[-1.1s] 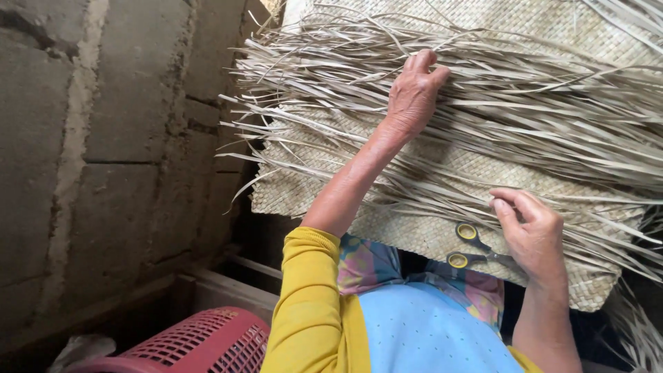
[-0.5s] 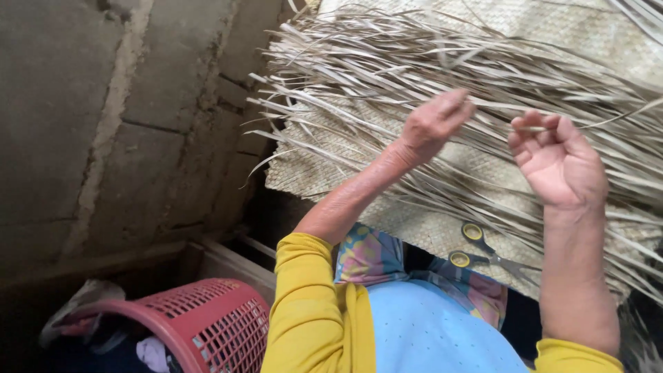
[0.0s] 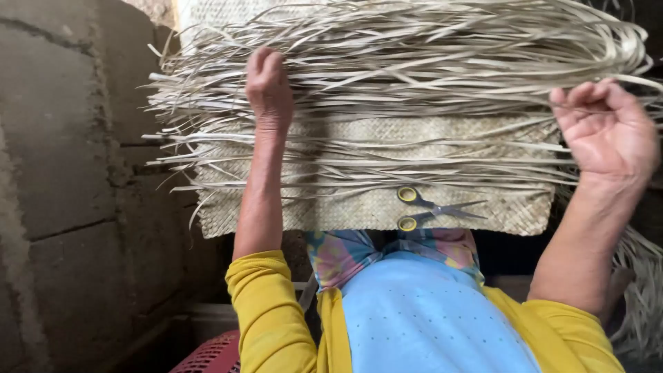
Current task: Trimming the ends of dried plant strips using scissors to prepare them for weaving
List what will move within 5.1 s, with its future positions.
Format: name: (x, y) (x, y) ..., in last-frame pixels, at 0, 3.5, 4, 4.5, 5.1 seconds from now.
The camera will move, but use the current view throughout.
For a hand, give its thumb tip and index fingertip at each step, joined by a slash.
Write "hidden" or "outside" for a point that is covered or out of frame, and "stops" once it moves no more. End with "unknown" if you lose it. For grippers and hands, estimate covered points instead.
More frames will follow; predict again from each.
black and yellow scissors: (433, 210) (433, 210) (433, 210) (433, 210) (446, 191)
single dried plant strip: (445, 91) (434, 143) (428, 109) (550, 130) (478, 159)
left hand: (276, 61)/(282, 56) (362, 100)/(365, 99) (224, 107)/(220, 104) (138, 128)/(97, 165) (421, 193)/(430, 175)
right hand: (605, 88)/(608, 89) (511, 187)/(510, 185) unknown

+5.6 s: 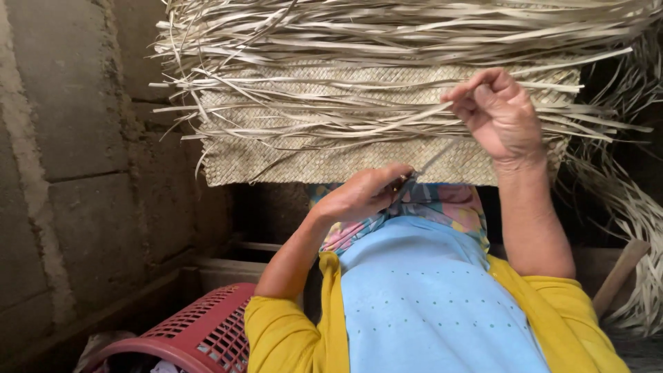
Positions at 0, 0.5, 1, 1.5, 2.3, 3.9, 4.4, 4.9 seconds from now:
black and yellow scissors: (412, 178) (411, 165) (413, 164) (412, 145) (432, 150) (415, 154) stops
single dried plant strip: (435, 108) (414, 114) (415, 117) (410, 127) (449, 111) hidden hidden hidden
left hand: (398, 192)/(412, 175) (411, 200)/(428, 182) (409, 198)/(428, 185) (407, 175)/(427, 168) (411, 159)/(412, 157) (272, 73)/(275, 70) (295, 71)/(300, 72) (313, 90)/(311, 83)
right hand: (474, 89)/(469, 86) (428, 108)/(424, 80) (432, 106)/(426, 78) (416, 127)/(419, 81) (467, 84)/(471, 80) unknown

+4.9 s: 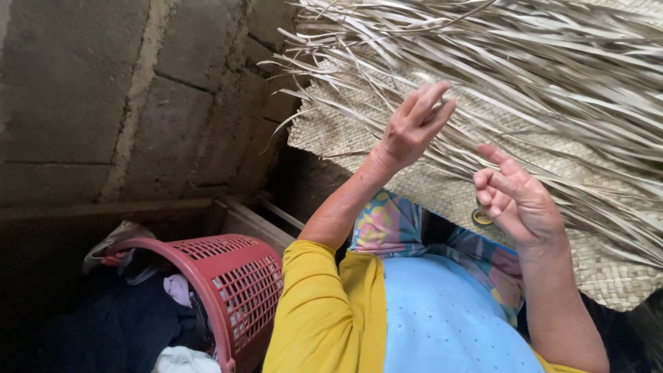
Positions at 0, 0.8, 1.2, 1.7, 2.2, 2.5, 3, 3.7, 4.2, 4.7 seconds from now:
single dried plant strip: hidden hidden hidden hidden hidden hidden (489, 1) (574, 97) hidden hidden
left hand: (447, 108)/(452, 101) (423, 55)/(427, 52) (450, 58)/(475, 38) (540, 126)/(546, 76) (536, 121)/(544, 76) (539, 109)/(541, 77) (468, 9)/(469, 7) (481, 78)/(494, 70) (445, 15)/(459, 2) (517, 40)/(501, 45)
right hand: (493, 178)/(484, 148) (597, 164)/(581, 141) (620, 159)/(631, 141) (610, 142)/(627, 124) (593, 140)/(612, 111) (583, 122)/(592, 93) (578, 126)/(584, 101) (657, 98)/(642, 73) (597, 109)/(605, 92) (587, 112)/(596, 96)

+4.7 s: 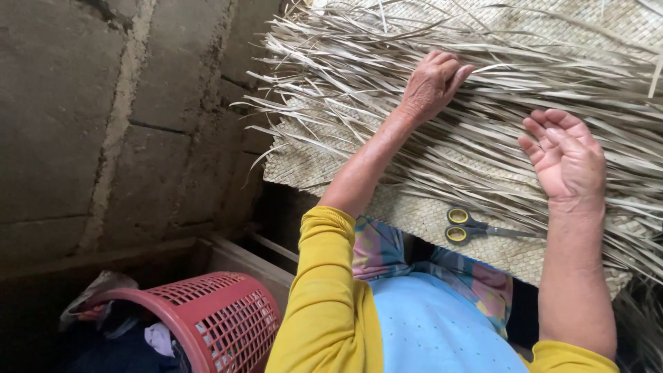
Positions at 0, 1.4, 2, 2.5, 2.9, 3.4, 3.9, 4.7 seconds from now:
large bundle of dried plant strips: (477, 88) (477, 88) (477, 88) (477, 88) (477, 88) (477, 88) (477, 88) (510, 99)
single dried plant strip: (487, 68) (530, 77) (609, 137) outside (608, 192) (501, 176) (570, 300) (447, 182)
left hand: (473, 71)/(460, 76) (487, 92)/(497, 78) (398, 57)/(408, 54) (502, 145)/(520, 101) (512, 143)/(534, 97) (463, 211)/(482, 193) (397, 188)/(418, 166) (458, 112)/(440, 126)
right hand: (547, 131)/(551, 115) (550, 137)/(537, 108) outside outside unknown

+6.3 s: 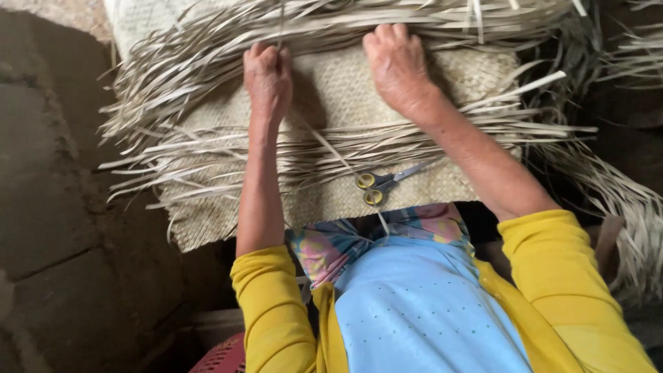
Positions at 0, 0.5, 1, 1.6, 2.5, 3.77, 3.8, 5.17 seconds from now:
large bundle of dried plant strips: (337, 26) (325, 74) stops
single dried plant strip: (329, 148) (386, 141) (371, 171) (354, 204) (321, 181) (359, 167) (358, 171) (350, 147)
left hand: (284, 50)/(278, 73) (351, 160)/(351, 178) (304, 199)/(307, 200) (224, 192)/(229, 202) (249, 148)/(260, 145) (360, 210)/(369, 205) (358, 210)/(368, 208) (115, 252)/(121, 251)
right hand: (380, 52)/(374, 55) (428, 78)/(403, 64) unknown

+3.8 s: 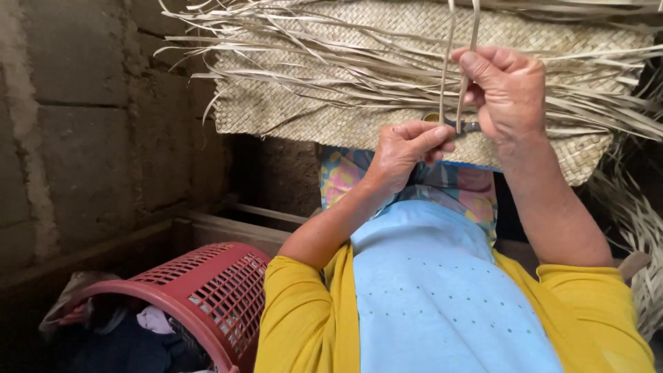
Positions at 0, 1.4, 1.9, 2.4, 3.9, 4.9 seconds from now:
single dried plant strip: (463, 87) (429, 84) (503, 116) (450, 147) (216, 128) (386, 13)
left hand: (446, 128)/(452, 133) (158, 102)/(164, 104) (179, 69)/(163, 49) (461, 165)/(470, 138) (84, 260)/(103, 236) outside

